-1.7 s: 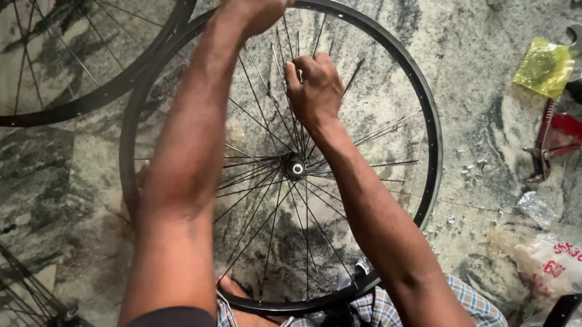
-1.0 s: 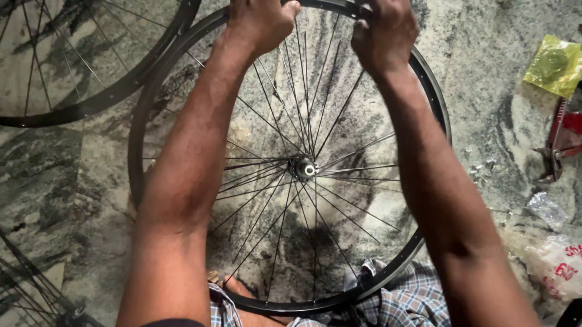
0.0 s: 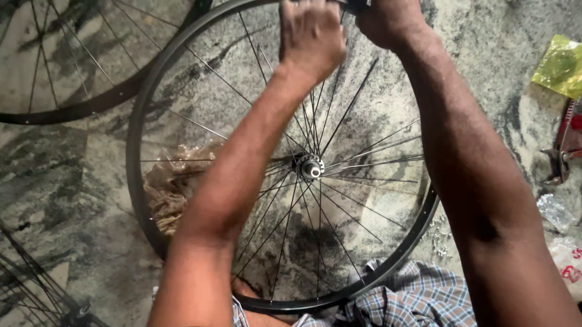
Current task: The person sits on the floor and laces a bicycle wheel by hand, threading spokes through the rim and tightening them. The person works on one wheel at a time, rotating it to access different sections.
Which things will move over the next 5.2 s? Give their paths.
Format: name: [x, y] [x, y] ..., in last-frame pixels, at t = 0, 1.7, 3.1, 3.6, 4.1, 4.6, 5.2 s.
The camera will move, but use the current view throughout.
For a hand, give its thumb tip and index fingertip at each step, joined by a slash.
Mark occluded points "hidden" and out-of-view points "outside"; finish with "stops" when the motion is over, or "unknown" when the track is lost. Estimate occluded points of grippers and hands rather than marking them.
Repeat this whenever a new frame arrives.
black spoked bicycle wheel: [293, 156] [301, 169] [324, 168] [316, 159] [342, 151] [341, 168] [323, 159]
left hand: [329, 27]/[331, 26] [337, 48]/[338, 54] [334, 56]/[341, 50] [331, 65]/[334, 54] [375, 251]/[376, 242] [374, 254]/[368, 258] [384, 264]/[372, 259]
right hand: [356, 6]/[351, 1] [337, 22]/[342, 17] [367, 20]/[377, 30] [506, 83]/[492, 102] [460, 238]/[458, 229] [487, 245]/[481, 236] [426, 237]/[425, 230]

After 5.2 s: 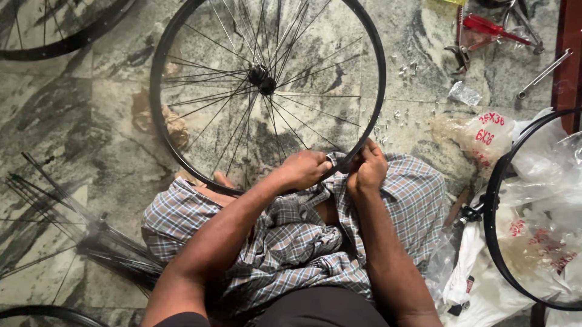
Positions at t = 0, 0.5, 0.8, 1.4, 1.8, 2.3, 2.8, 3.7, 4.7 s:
black spoked bicycle wheel: [266, 84] [264, 80] [266, 81] [268, 78] [269, 78] [269, 77] [269, 79] [255, 71] [252, 73]
left hand: [330, 166]/[322, 168] [332, 159]/[327, 166] [332, 159]/[323, 168] [328, 159]/[323, 168] [323, 162]/[320, 167] [314, 131]/[307, 130] [297, 102]/[294, 105] [274, 100]/[274, 99] [269, 98]/[269, 98]
right hand: [365, 144]/[363, 138] [365, 137]/[364, 132] [370, 138]/[372, 132] [376, 131]/[377, 129] [374, 132]/[375, 129] [368, 84]/[360, 94] [310, 45]/[316, 60] [275, 54]/[287, 75] [288, 66]/[277, 69]

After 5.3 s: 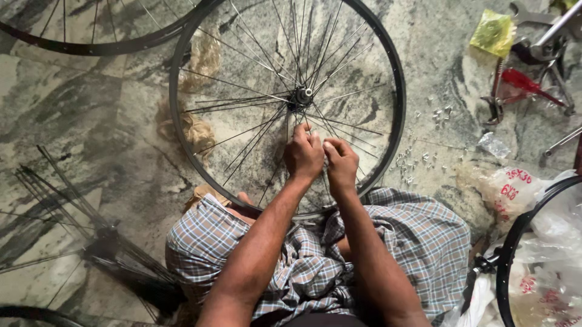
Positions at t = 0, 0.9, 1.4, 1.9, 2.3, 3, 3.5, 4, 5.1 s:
black spoked bicycle wheel: [291, 100] [291, 101] [290, 104] [294, 96] [300, 97] [304, 101] [303, 100] [300, 99] [298, 97]
left hand: [316, 133]/[309, 127] [320, 139]/[312, 135] [331, 144]/[321, 139] [343, 185]/[336, 194] [349, 182]/[344, 180] [363, 186]/[352, 178] [366, 178]/[359, 182] [360, 173]/[354, 174] [360, 175]/[352, 177]
right hand: [327, 142]/[324, 140] [342, 133]/[347, 128] [330, 172]/[332, 172] [393, 181]/[393, 173] [390, 230]/[389, 222] [372, 202]/[371, 203] [387, 200]/[387, 201] [368, 203]/[370, 200] [359, 202]/[363, 203]

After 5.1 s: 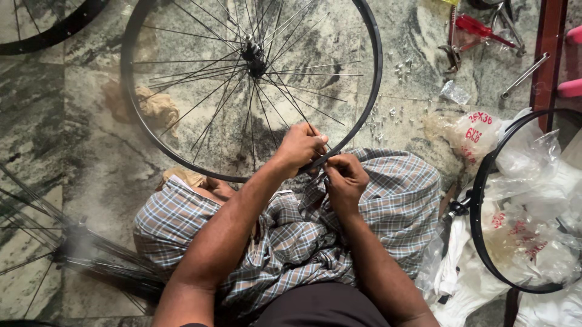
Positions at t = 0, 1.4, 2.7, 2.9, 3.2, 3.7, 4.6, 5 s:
black spoked bicycle wheel: [253, 62] [249, 64] [257, 68] [256, 66] [255, 66] [256, 66] [262, 65] [262, 70]
left hand: [326, 136]/[319, 140] [318, 130]/[304, 137] [328, 144]/[319, 150] [331, 153]/[326, 160] [329, 152]/[326, 154] [327, 143]/[319, 149] [303, 163]/[296, 168] [299, 167]/[289, 170]
right hand: [328, 163]/[331, 163] [330, 160]/[336, 159] [328, 163]/[334, 162] [330, 162]/[334, 159] [331, 160]/[334, 159] [330, 160]/[334, 160] [353, 139]/[347, 131] [353, 136]/[345, 134]

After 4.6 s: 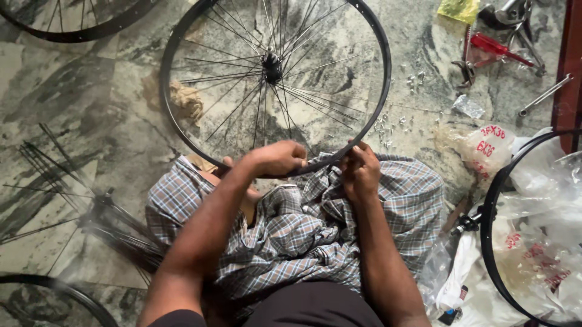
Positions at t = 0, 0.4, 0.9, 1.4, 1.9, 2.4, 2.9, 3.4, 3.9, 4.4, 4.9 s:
left hand: [306, 165]/[299, 170] [302, 171]/[293, 173] [299, 161]/[285, 161] [319, 144]/[317, 151] [326, 146]/[318, 139] [325, 148]/[318, 141] [326, 150]/[319, 144] [322, 148]/[314, 146] [328, 143]/[320, 152] [329, 148]/[326, 150] [329, 147]/[327, 147]
right hand: [356, 147]/[351, 139] [357, 144]/[349, 142] [353, 142]/[349, 150] [375, 145]/[373, 142] [358, 157]/[357, 150] [337, 167]/[335, 161] [328, 164]/[328, 165] [329, 161]/[332, 158] [326, 163]/[328, 160] [331, 161]/[333, 159] [330, 161]/[334, 158]

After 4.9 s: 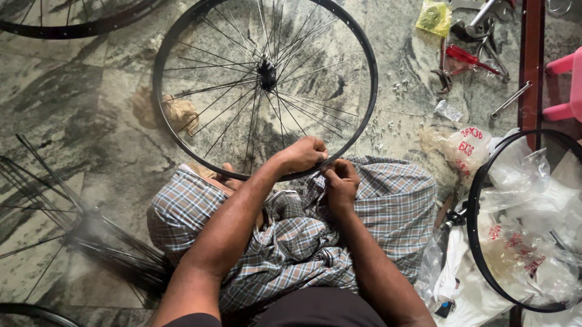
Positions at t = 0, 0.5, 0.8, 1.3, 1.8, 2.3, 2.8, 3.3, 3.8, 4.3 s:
black spoked bicycle wheel: [266, 79] [267, 81] [268, 80] [268, 81] [268, 79] [270, 79] [271, 79] [272, 81] [279, 85] [291, 87]
left hand: [326, 156]/[323, 157] [327, 157]/[325, 160] [327, 157]/[325, 159] [329, 157]/[325, 161] [326, 159]/[323, 162] [333, 153]/[326, 160] [328, 155]/[322, 162] [331, 157]/[326, 160] [333, 165]/[328, 168] [335, 173]/[327, 179]
right hand: [327, 170]/[331, 167] [327, 169]/[332, 165] [328, 169]/[330, 166] [327, 170]/[330, 166] [326, 170]/[328, 167] [327, 171]/[329, 168] [328, 170]/[329, 169] [374, 154]/[374, 145] [404, 125]/[403, 124] [389, 122]/[390, 125]

